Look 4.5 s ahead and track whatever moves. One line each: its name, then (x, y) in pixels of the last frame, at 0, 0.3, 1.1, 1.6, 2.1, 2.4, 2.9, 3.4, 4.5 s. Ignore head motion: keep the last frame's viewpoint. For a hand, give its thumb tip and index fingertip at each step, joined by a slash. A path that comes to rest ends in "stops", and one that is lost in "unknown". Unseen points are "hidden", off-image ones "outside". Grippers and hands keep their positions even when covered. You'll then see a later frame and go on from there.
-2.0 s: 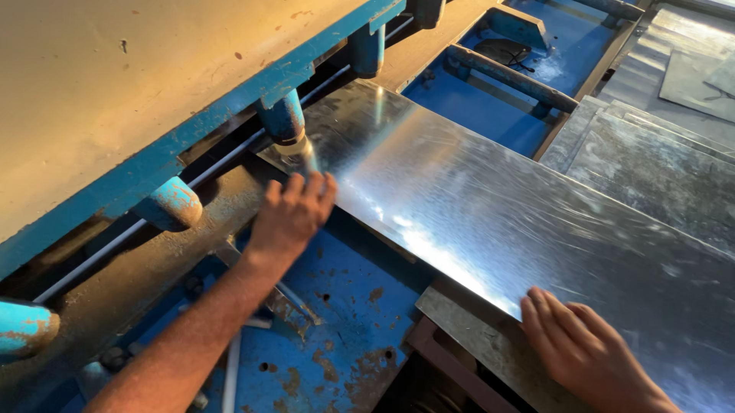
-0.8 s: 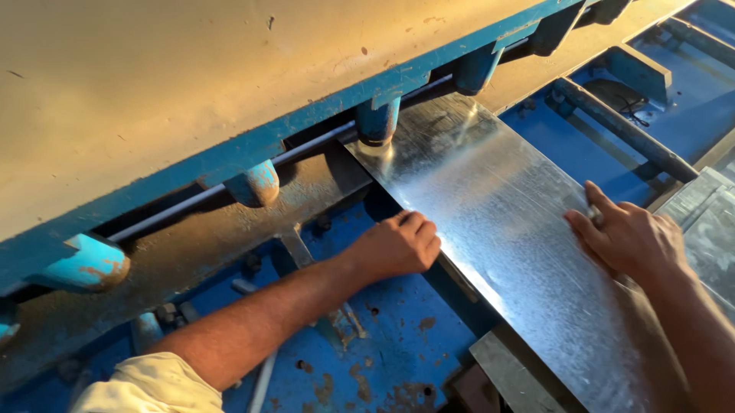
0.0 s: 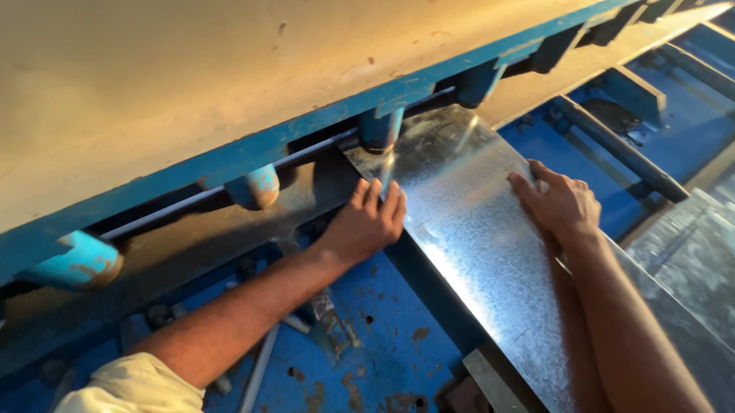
left hand: (386, 212)/(393, 193) (388, 206)/(398, 187) (389, 205)/(394, 182) (389, 199)/(397, 180) stops

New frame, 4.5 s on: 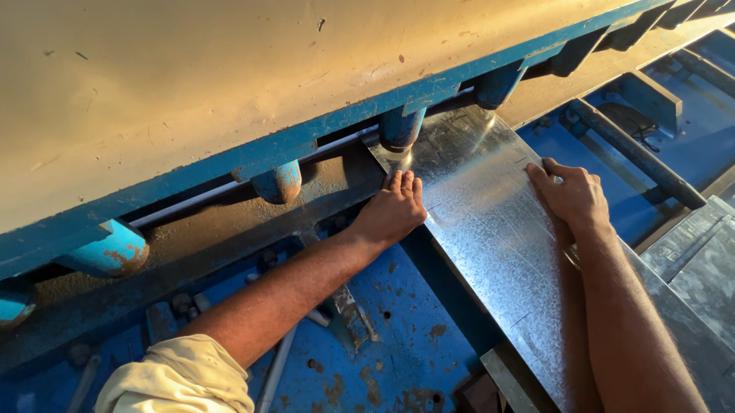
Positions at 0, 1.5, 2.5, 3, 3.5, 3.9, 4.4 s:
left hand: (408, 193)/(413, 175) (410, 194)/(417, 176) (409, 193)/(408, 175) (408, 196)/(415, 178) (407, 193)/(406, 178) (408, 187)/(409, 175) (422, 210)/(415, 207)
right hand: (532, 167)/(543, 164) (536, 166)/(544, 162) (532, 165)/(540, 164) (531, 168)/(540, 163) (534, 164)/(543, 161) (534, 166)/(545, 161) (532, 168)/(559, 157)

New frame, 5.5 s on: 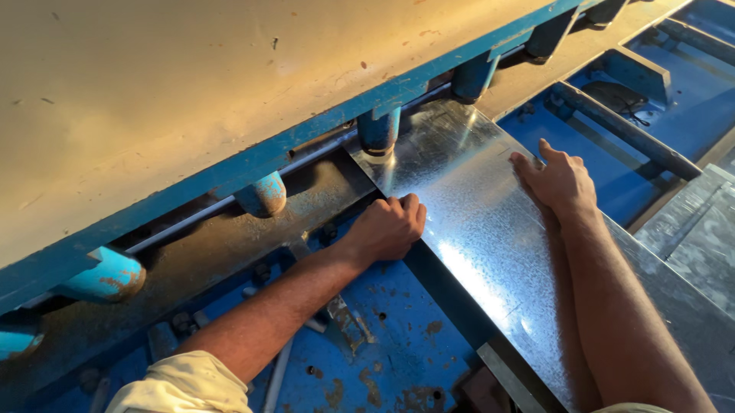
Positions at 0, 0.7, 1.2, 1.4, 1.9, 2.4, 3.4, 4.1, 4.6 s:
long shiny galvanized metal sheet: (523, 255) (521, 251) (523, 258) (529, 257) (554, 266) (552, 273) (524, 249) (510, 242) (504, 245)
left hand: (404, 218)/(398, 218) (409, 217)/(400, 217) (408, 208)/(398, 215) (426, 234)/(429, 225) (431, 258)/(426, 250) (396, 223)/(400, 221) (395, 214)/(394, 214) (382, 204)/(381, 198) (378, 206)/(379, 200)
right hand: (515, 157)/(542, 140) (523, 154)/(543, 152) (527, 154)/(550, 144) (560, 210)/(578, 163) (706, 392)/outside outside/(699, 362) (525, 164)/(534, 153) (517, 157)/(516, 151) (513, 158)/(511, 150)

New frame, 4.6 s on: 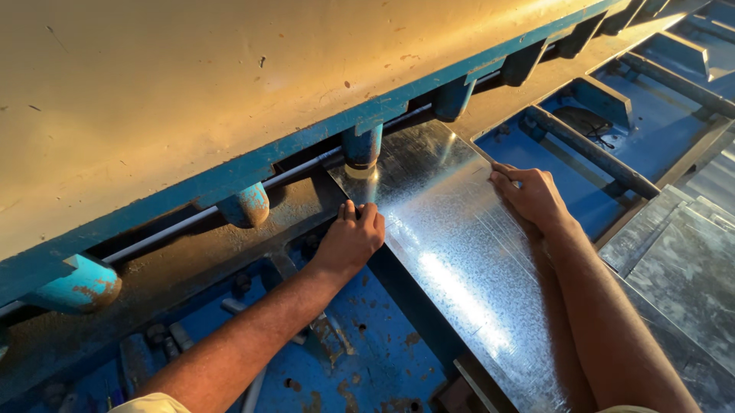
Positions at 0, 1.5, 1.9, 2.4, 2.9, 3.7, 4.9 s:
long shiny galvanized metal sheet: (485, 262) (486, 261) (486, 260) (488, 253) (491, 259) (493, 267) (517, 270)
left hand: (363, 221)/(365, 215) (365, 220)/(365, 215) (363, 219)/(363, 215) (365, 216)/(363, 212) (368, 223)/(365, 230) (369, 221)/(364, 234) (372, 186)/(369, 149)
right hand: (494, 178)/(492, 170) (491, 175)/(488, 166) (491, 177)/(488, 168) (494, 177)/(492, 167) (499, 170)/(515, 146) (502, 170)/(517, 158) (568, 240)/(585, 225)

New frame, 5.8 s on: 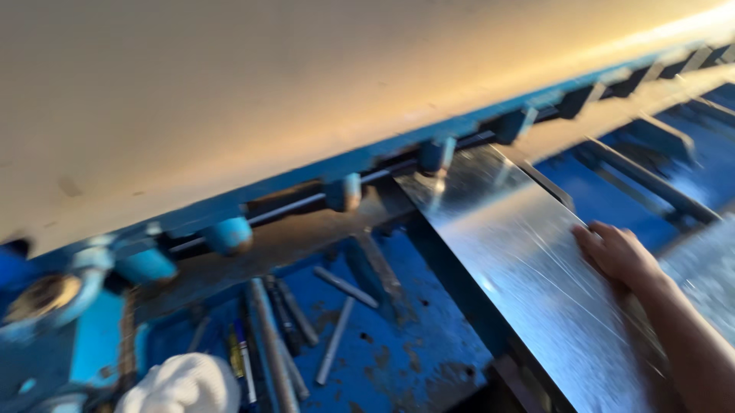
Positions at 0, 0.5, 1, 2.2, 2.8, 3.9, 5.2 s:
long shiny galvanized metal sheet: (537, 270) (532, 289) (544, 272) (527, 263) stops
left hand: (285, 93)/(274, 69) (396, 211)/(411, 193) (455, 251)/(468, 239) (424, 214)/(424, 214) (425, 218)/(426, 207) (425, 219)/(427, 208) (422, 213)/(427, 209)
right hand: (578, 229)/(585, 232) (585, 238)/(598, 246) (608, 245)/(610, 254) (556, 217)/(562, 201) (554, 213)/(559, 202) stops

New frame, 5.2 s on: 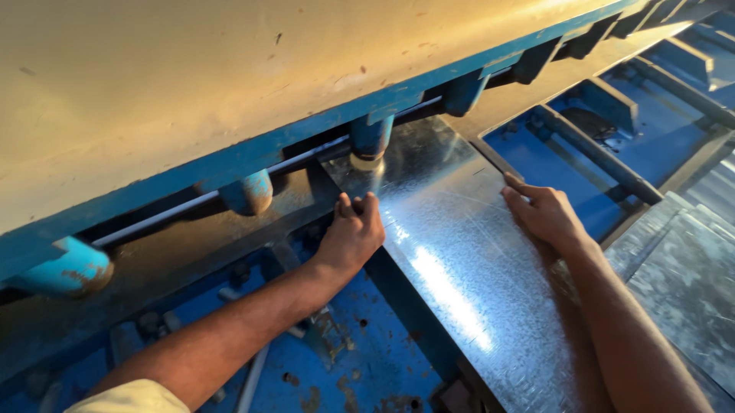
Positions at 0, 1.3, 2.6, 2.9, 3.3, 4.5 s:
right hand: (507, 193)/(508, 179) (505, 194)/(506, 181) (505, 193)/(506, 179) (506, 193)/(507, 180) (505, 193)/(506, 182) (564, 188)/(575, 189)

